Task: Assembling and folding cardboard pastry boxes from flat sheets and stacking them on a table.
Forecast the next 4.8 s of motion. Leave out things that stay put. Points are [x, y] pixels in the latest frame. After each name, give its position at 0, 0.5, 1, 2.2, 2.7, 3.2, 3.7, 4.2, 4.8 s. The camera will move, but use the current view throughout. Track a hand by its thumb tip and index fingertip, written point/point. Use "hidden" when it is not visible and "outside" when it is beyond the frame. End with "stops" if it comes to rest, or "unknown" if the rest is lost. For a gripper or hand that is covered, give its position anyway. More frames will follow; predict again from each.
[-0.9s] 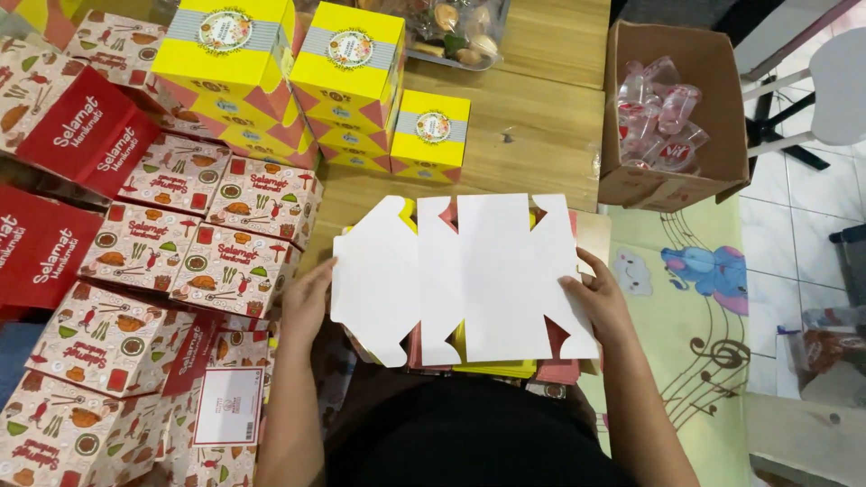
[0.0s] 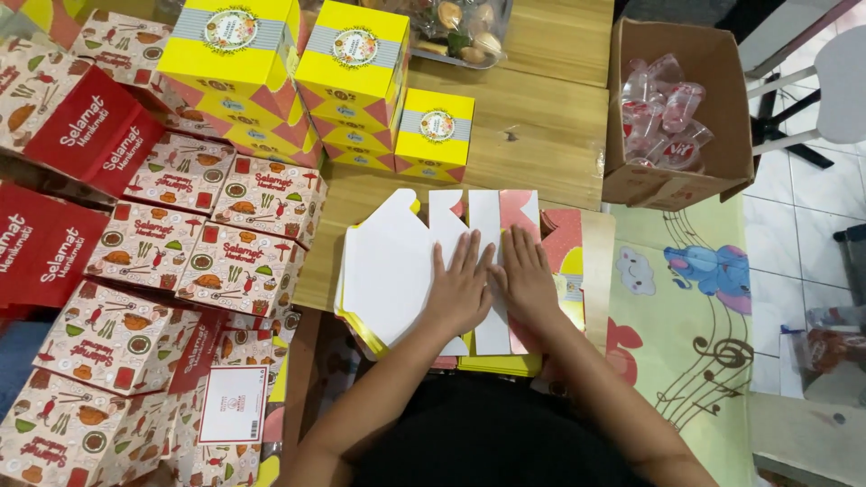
yellow and pink pastry box sheet with white inside: [440, 276] [437, 277] [442, 275] [431, 271] [431, 271] [436, 268] [430, 253] stops
left hand: [488, 286]/[493, 247] [490, 287]/[491, 246] [508, 292]/[516, 254] [431, 274]/[422, 252] [437, 274]/[429, 243] [407, 253]/[387, 220] [403, 255]/[397, 228] [419, 212]/[396, 189] [416, 283]/[389, 253]
right hand: [492, 264]/[504, 234] [500, 217]/[499, 201] [511, 340]/[508, 297] [437, 262]/[433, 236] [431, 219]/[435, 194] [427, 319]/[427, 275] [415, 261]/[420, 227] stops

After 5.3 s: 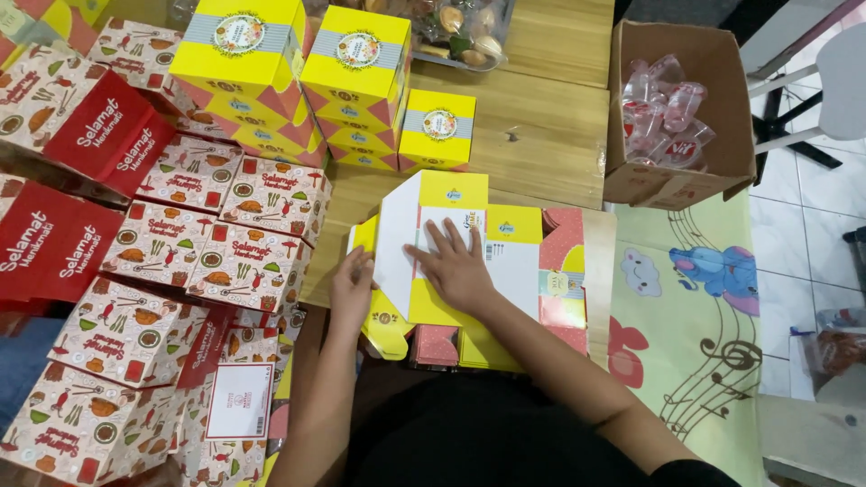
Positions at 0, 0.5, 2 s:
yellow and pink pastry box sheet with white inside: [434, 249] [434, 257] [479, 251]
left hand: [371, 265]/[361, 246] [375, 255]/[367, 241] [503, 242]/[502, 239]
right hand: [420, 266]/[407, 245] [405, 288]/[413, 286] [524, 277]/[519, 252]

